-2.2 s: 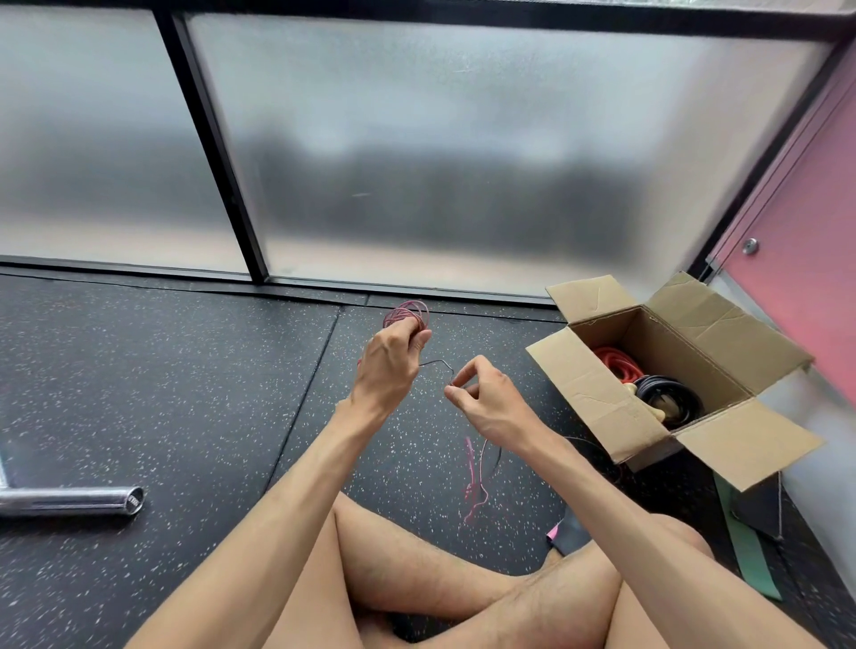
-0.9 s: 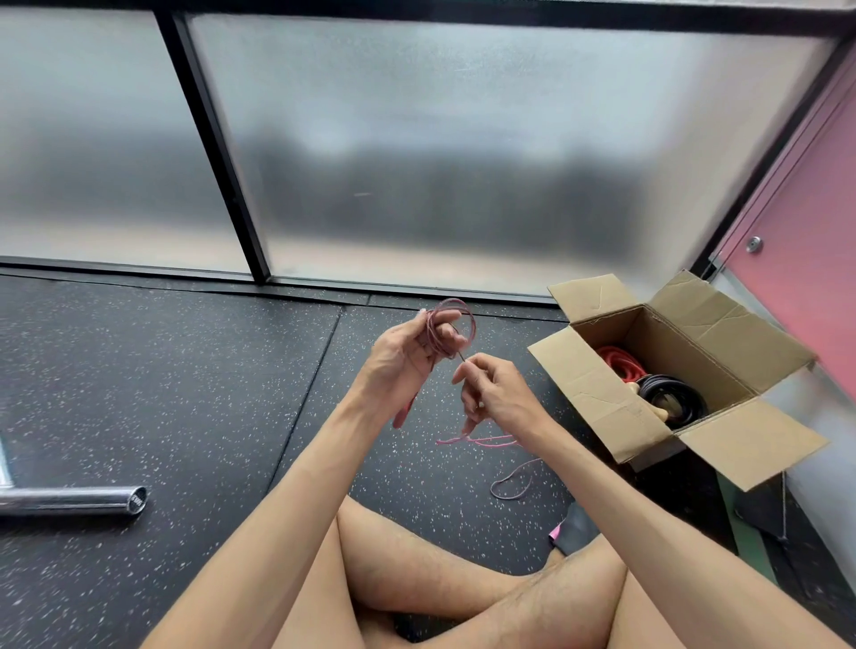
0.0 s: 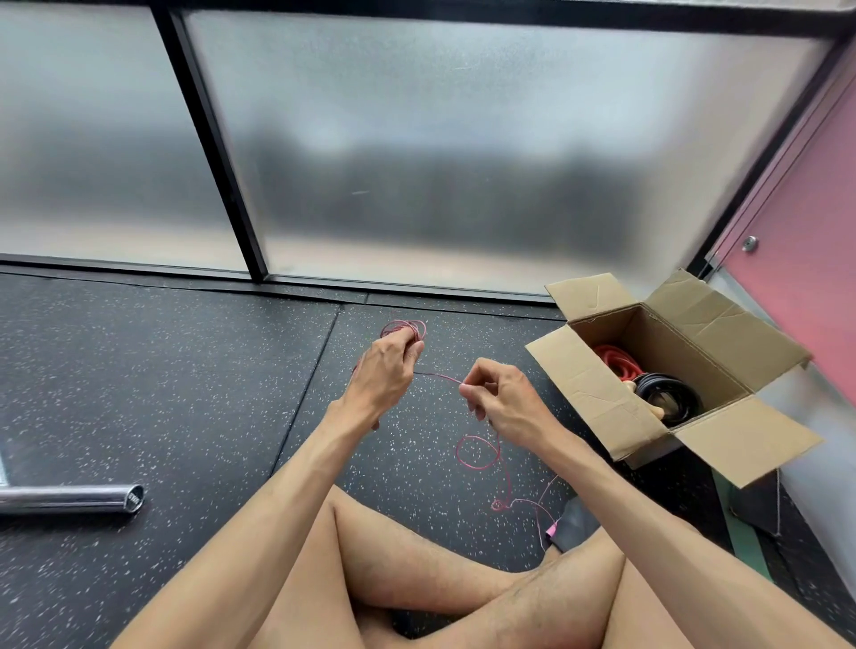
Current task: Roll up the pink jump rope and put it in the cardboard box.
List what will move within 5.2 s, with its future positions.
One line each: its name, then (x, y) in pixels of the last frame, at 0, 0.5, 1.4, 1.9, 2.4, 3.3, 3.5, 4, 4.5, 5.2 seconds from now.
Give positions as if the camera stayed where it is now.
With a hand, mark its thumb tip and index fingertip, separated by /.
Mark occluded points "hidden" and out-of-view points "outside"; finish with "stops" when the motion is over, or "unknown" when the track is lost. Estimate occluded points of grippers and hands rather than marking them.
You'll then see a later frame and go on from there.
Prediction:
pink jump rope: (408, 332) (427, 387) (411, 306) (430, 372) (403, 398) (402, 333) (411, 328) (442, 371) (438, 329) (387, 304)
left hand: (420, 341)/(417, 351) (432, 336)/(421, 381) (401, 288)/(418, 285) (428, 344)/(405, 374) (428, 357)/(398, 381) (382, 318)/(410, 317) (403, 315)/(420, 317) (441, 369)/(439, 388) (414, 310)/(438, 321) (400, 310)/(405, 314)
right hand: (464, 388)/(470, 398) (479, 344)/(484, 356) (448, 405)/(453, 407) (459, 384)/(450, 388) (485, 377)/(498, 358) (484, 399)/(488, 427) (456, 406)/(462, 435) (464, 366)/(467, 379) (469, 357)/(474, 368) (445, 400)/(455, 408)

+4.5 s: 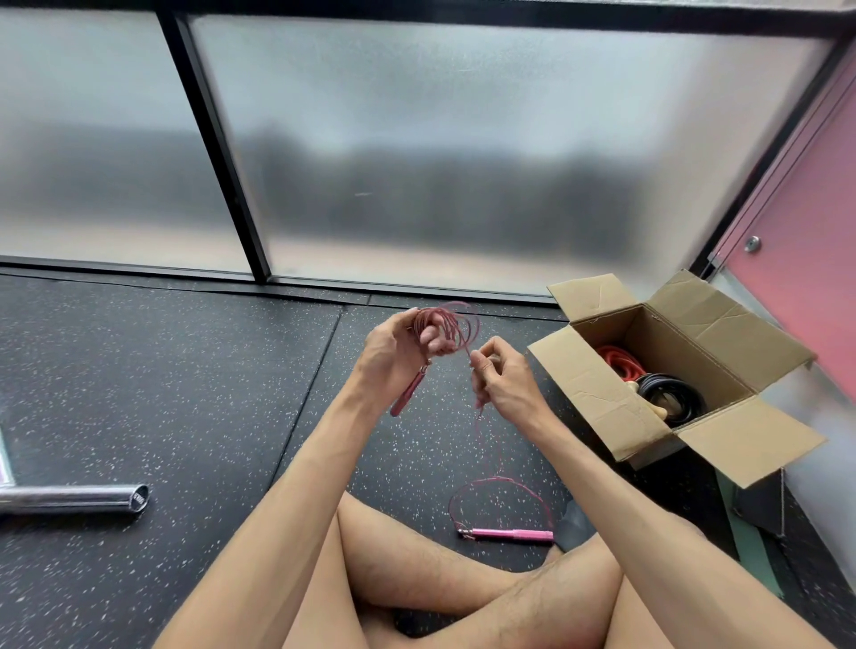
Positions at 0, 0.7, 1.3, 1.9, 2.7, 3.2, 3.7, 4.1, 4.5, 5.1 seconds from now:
pink jump rope: (441, 329) (390, 305) (429, 375) (432, 313) (428, 336) (417, 403) (359, 381) (344, 361) (381, 356) (381, 324)
left hand: (418, 311)/(441, 321) (403, 310)/(409, 315) (426, 323)/(418, 354) (413, 296)/(439, 298) (441, 335)/(438, 344) (444, 360)/(414, 394) (370, 347)/(356, 367) (346, 326)/(331, 346) (385, 316)/(362, 340) (363, 292)/(361, 314)
right hand: (471, 357)/(477, 368) (448, 400)/(459, 408) (472, 343)/(476, 360) (458, 368)/(454, 379) (460, 362)/(453, 401) (482, 364)/(482, 373) (553, 358)/(549, 376) (531, 358)/(525, 381) (488, 345)/(474, 365) (511, 356)/(505, 380)

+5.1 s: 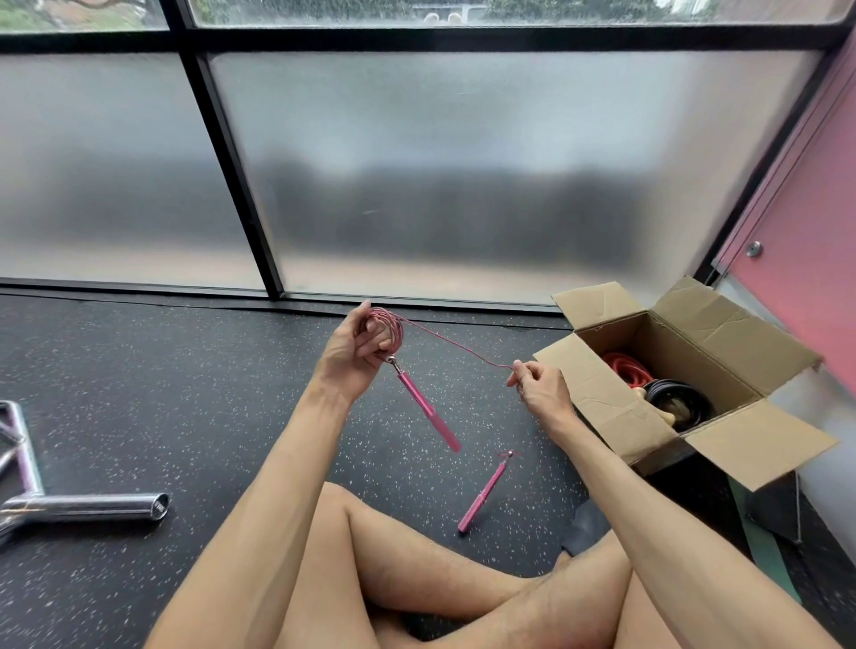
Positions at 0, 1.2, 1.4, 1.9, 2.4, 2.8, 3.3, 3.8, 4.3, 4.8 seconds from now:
pink jump rope: (387, 333) (437, 368) (445, 340) (424, 307) (443, 397) (462, 380) (448, 346) (442, 342) (460, 393) (461, 412)
left hand: (369, 303)/(367, 323) (432, 318)/(435, 358) (427, 307)/(452, 326) (421, 301)/(433, 304) (446, 360)/(429, 392) (455, 342)/(461, 364) (434, 329)/(455, 330) (446, 328)/(454, 337) (457, 368)/(444, 393) (465, 350)/(448, 387)
right hand: (514, 362)/(508, 385) (477, 333)/(476, 356) (474, 343)/(474, 367) (457, 404)/(464, 407) (470, 374)/(475, 382) (474, 362)/(474, 376) (459, 383)/(461, 381) (450, 391)/(454, 390) (456, 403)/(468, 384) (455, 406)/(458, 389)

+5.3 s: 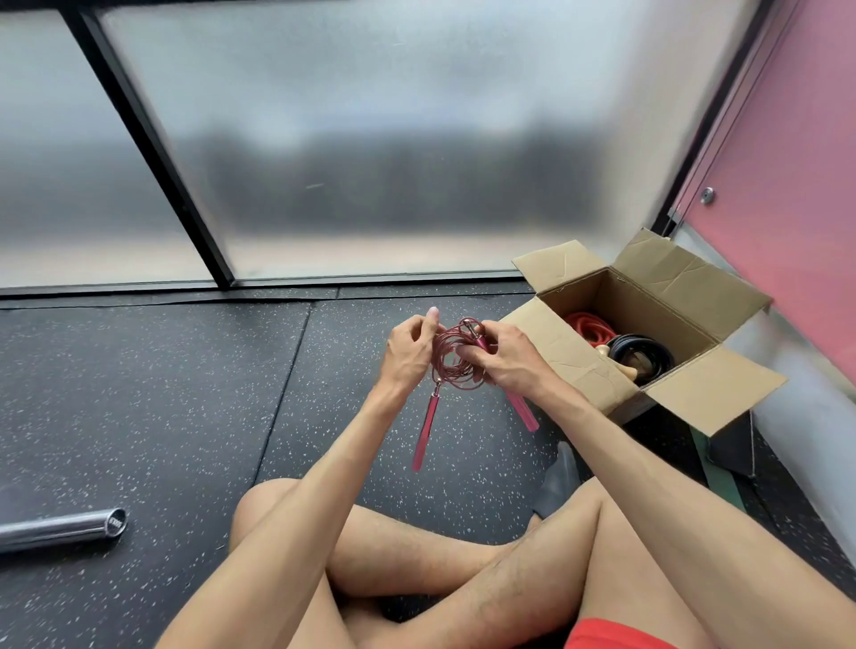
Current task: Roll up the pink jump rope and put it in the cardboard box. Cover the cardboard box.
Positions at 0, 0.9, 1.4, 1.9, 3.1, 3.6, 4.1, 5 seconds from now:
pink jump rope: (457, 359) (582, 328) (628, 303) (653, 286) (627, 333) (428, 400) stops
cardboard box: (629, 337) (629, 337) (629, 337) (629, 337) (629, 337) (617, 330) (590, 334) (431, 399)
left hand: (436, 312)/(448, 341) (546, 350)/(545, 356) (606, 287)/(615, 302) (634, 272)/(626, 288) (617, 320)/(611, 321) (595, 321)/(585, 328) (552, 348)/(552, 341) (412, 445)/(415, 444)
right hand: (461, 350)/(464, 348) (574, 320)/(582, 327) (605, 301)/(601, 316) (639, 288)/(639, 307) (637, 326)/(631, 327) (602, 332)/(612, 335) (591, 367)/(578, 355) (460, 449)/(447, 444)

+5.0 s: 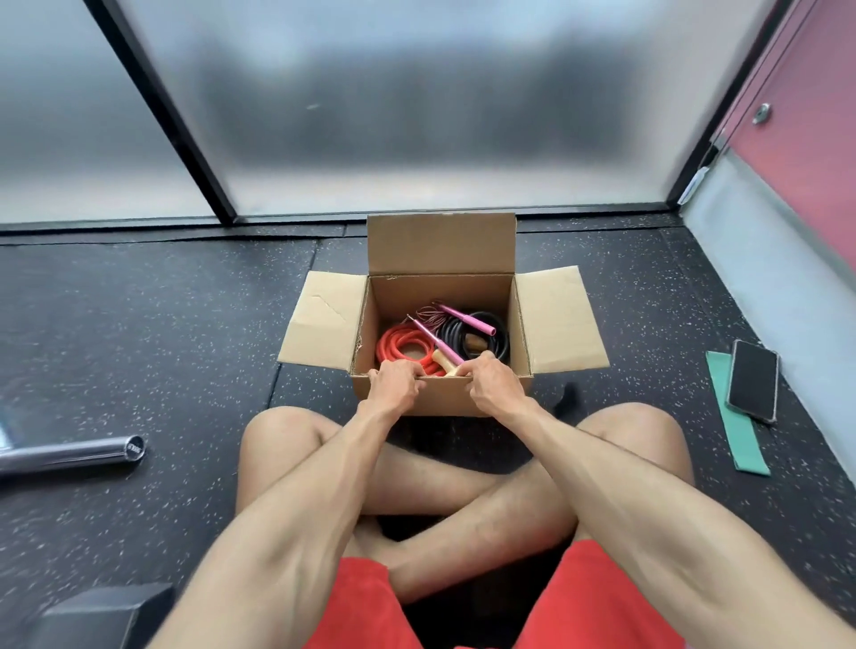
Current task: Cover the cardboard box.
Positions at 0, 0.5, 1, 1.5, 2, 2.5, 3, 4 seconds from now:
cardboard box: (440, 335) (438, 354) (437, 350) (437, 353) (436, 352) (438, 351) (437, 336) (437, 325)
left hand: (420, 381)/(423, 380) (362, 347)/(369, 336) (298, 351)/(284, 347) (391, 335)/(391, 348) (447, 391)/(473, 371) (480, 457)/(472, 378) (463, 368)/(444, 368) (411, 331)/(369, 317)
right hand: (469, 386)/(455, 381) (499, 343)/(496, 342) (585, 340)/(601, 324) (493, 318)/(493, 332) (509, 377)/(543, 375) (506, 372)/(530, 378) (532, 371)/(532, 382) (513, 266)/(523, 252)

